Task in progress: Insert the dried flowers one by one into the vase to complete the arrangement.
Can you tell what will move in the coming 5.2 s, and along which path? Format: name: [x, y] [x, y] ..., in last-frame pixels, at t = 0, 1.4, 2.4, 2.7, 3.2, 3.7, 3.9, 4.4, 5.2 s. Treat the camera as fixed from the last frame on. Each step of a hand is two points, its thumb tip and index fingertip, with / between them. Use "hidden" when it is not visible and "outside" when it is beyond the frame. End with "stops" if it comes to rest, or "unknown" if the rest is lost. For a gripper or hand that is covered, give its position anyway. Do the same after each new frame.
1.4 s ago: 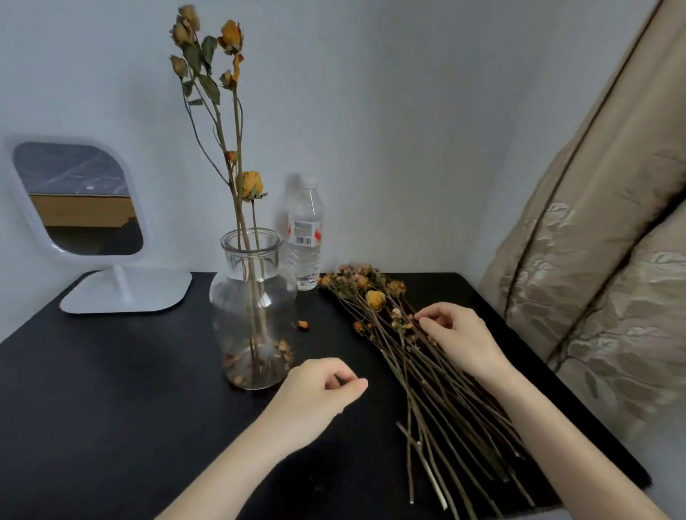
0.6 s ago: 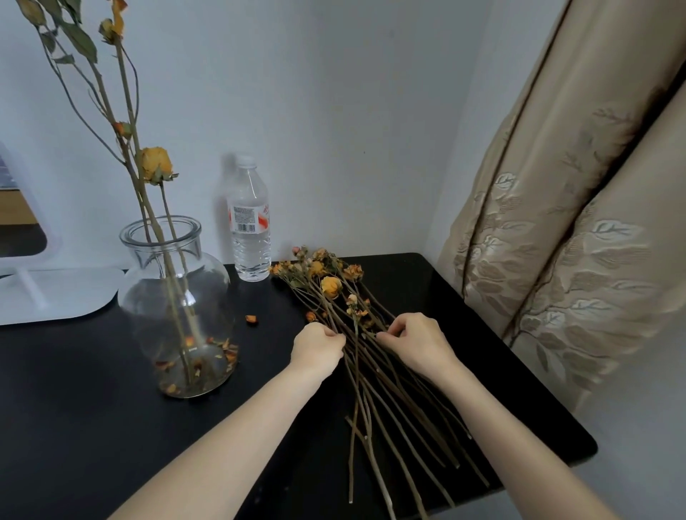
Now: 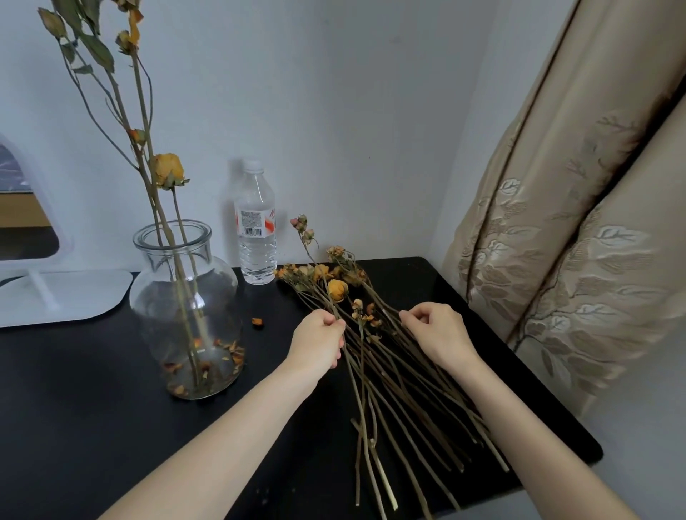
dried stem with pink buds: [341, 326] [335, 338] [162, 111] outside outside [117, 113] [146, 175] [171, 223] [161, 203]
yellow-orange dried rose on a long wavy stem: [406, 322] [415, 331] [302, 115] [226, 0] outside [202, 117] [198, 167] [190, 220] [199, 209]
left hand: [339, 320]/[341, 328] [334, 328]/[337, 336] [162, 99]/[173, 119] outside outside [115, 102]/[122, 118] [146, 157]/[154, 173] [177, 208]/[176, 217] [335, 373]/[331, 371]
right hand: [399, 309]/[398, 324] [403, 321]/[397, 339] [301, 98]/[289, 127] outside/[207, 10] outside [198, 98]/[189, 123] [191, 154]/[190, 176] [177, 209]/[187, 224] [380, 314]/[376, 320]

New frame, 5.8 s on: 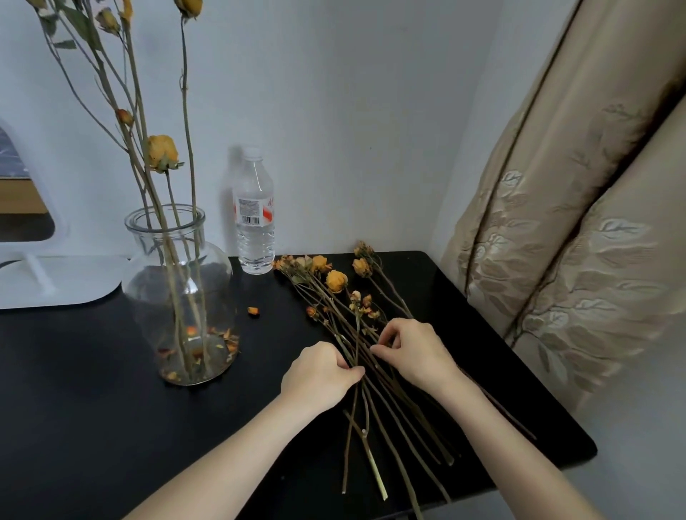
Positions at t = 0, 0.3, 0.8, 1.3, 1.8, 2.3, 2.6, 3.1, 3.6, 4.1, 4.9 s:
short dried stem with a cluster of yellow blooms: [357, 375] [354, 371] [323, 356] [309, 347] [256, 259] outside [16, 1] [112, 142] [149, 220] [158, 249] [158, 249]
short dried stem with a dark orange bud: hidden [382, 356] [360, 367] [370, 340] [338, 217] [209, 16] outside [179, 12] [174, 59] [180, 109] [181, 209]
left hand: [363, 365]/[341, 387] [359, 358]/[352, 383] [331, 340]/[337, 360] [320, 331]/[325, 350] [279, 258]/[289, 275] outside [41, 2]/[65, 16] [128, 142]/[136, 144] [153, 210]/[146, 207] [202, 265]/[178, 230] [198, 262]/[174, 235]
right hand: [368, 343]/[377, 338] [372, 342]/[385, 335] [344, 363]/[357, 362] [361, 332]/[368, 344] [337, 202]/[327, 217] [221, 12]/[199, 17] outside [192, 8]/[169, 5] [186, 52]/[167, 52] [189, 103]/[172, 104] [176, 201]/[181, 204]

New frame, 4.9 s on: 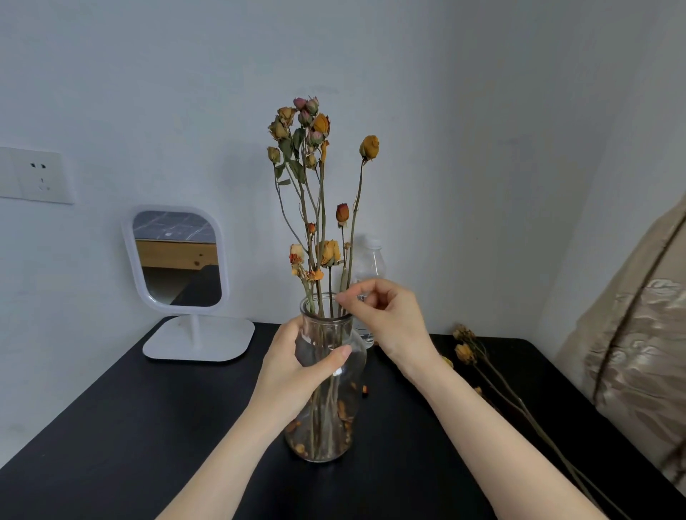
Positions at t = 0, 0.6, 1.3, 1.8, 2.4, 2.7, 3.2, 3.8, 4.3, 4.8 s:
short dried stem with a dark orange bud: [342, 300] [334, 325] stops
small orange dried rose on a long thin stem: hidden hidden [475, 455] [488, 463] [486, 440] [476, 433] [469, 444] [460, 452] [459, 443] [461, 380]
pale green dried rose on a long stem: hidden hidden hidden hidden hidden hidden [525, 451] [521, 428] [524, 406] [516, 369]
left hand: [350, 347]/[329, 320] [339, 363]/[278, 321] [481, 444]/[474, 453] [490, 455]/[478, 462] [489, 442]/[491, 452] [471, 426]/[474, 442] [460, 439]/[468, 452] [453, 447]/[461, 459] [447, 435]/[457, 446] [448, 370]/[454, 380]
right hand: [338, 293]/[342, 296] [410, 354]/[409, 369] [508, 443]/[514, 442] [504, 452]/[515, 460] [504, 441]/[511, 453] [512, 432]/[511, 442] [514, 446]/[513, 459] [508, 422]/[512, 417] [514, 401]/[513, 406] [506, 356]/[501, 377]

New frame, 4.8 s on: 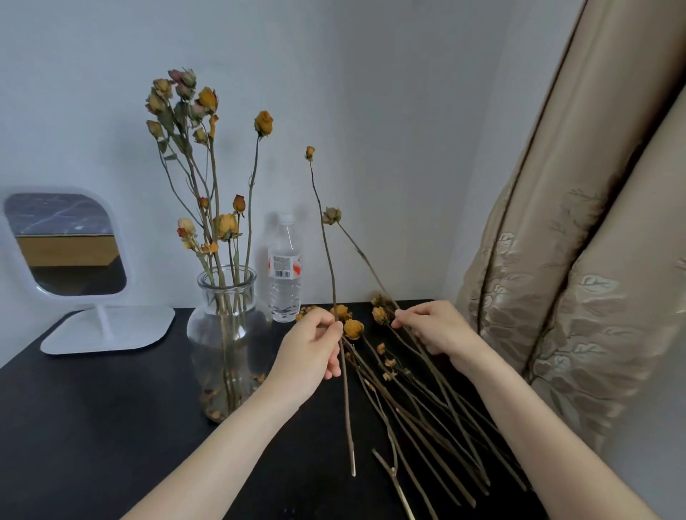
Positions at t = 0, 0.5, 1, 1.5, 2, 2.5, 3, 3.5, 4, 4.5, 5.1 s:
small orange dried rose on a long thin stem: [339, 326] [192, 161] [166, 161] [209, 245] [210, 273] [209, 259] stops
pale green dried rose on a long stem: [402, 317] [325, 180] [277, 130] [288, 123] [295, 122] [285, 125] [253, 201] [237, 238] [237, 248] [232, 260] [235, 255]
left hand: [339, 323]/[345, 330] [196, 161]/[207, 172] [165, 160]/[176, 168] [210, 241]/[215, 250] [217, 275]/[206, 274] [263, 302]/[234, 286] [256, 304]/[243, 277] [250, 309]/[239, 289] [244, 305]/[238, 286] [250, 307]/[234, 289] [216, 331]/[182, 317]
right hand: [395, 308]/[391, 326] [324, 172]/[310, 185] [282, 119]/[266, 132] [292, 116]/[274, 128] [299, 112]/[280, 126] [291, 115]/[274, 132] [254, 194]/[240, 210] [232, 237]/[234, 252] [237, 248]/[244, 257] [228, 260]/[243, 267] [294, 290]/[302, 310]

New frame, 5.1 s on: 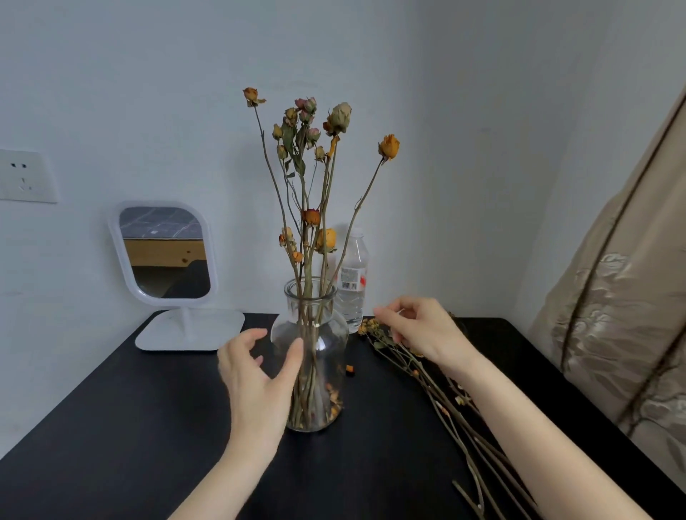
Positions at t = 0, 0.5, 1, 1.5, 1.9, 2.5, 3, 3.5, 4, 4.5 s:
branching dried stem with small orange buds and leaves: hidden [438, 396] [453, 405] [451, 401] [449, 392] [440, 337] [343, 203] [282, 144] [298, 178] [311, 253]
large yellow dried rose on a short stem: [461, 402] [461, 402] [461, 402] [470, 414] [475, 394] [458, 323] [407, 231] [383, 206] [381, 214] [375, 222]
left hand: [300, 342]/[268, 326] [435, 426]/[437, 433] [456, 396]/[438, 405] [448, 397]/[443, 405] [447, 381]/[448, 387] [430, 329]/[442, 341] [333, 200]/[348, 210] [271, 138]/[290, 144] [295, 175]/[309, 184] [318, 253]/[322, 260]
right hand: [374, 305]/[381, 325] [485, 390]/[486, 400] [476, 412]/[485, 414] [470, 411]/[479, 416] [479, 389]/[479, 393] [463, 320]/[457, 328] [411, 222]/[405, 232] [385, 193]/[376, 200] [381, 204]/[372, 209] [375, 213]/[366, 219]

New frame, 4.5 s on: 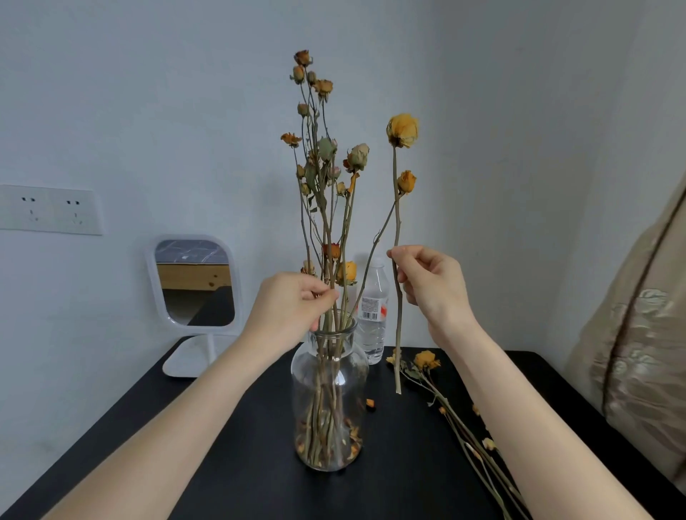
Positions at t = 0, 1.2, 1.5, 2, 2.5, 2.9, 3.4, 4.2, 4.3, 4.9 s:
branching dried stem with small orange buds and leaves: [331, 293] [310, 294] stops
large yellow dried rose on a short stem: [396, 254] [397, 259] [400, 244] [401, 200] [365, 252] [348, 297] [346, 303] [345, 322] stops
left hand: [338, 287]/[342, 294] [375, 301]/[331, 278] [347, 302]/[334, 287] [342, 301]/[339, 292] [342, 301]/[338, 296] [338, 304]/[336, 295] [340, 303]/[338, 292] [342, 305]/[339, 294] [344, 307]/[339, 293] [354, 309]/[331, 288]
right hand: [395, 248]/[386, 254] [397, 253]/[387, 258] [401, 238]/[390, 242] [400, 197]/[390, 199] [364, 249]/[356, 254] [340, 301]/[343, 302] [336, 294]/[340, 305] [342, 297]/[341, 303] [345, 295]/[342, 299] [352, 292]/[352, 291]

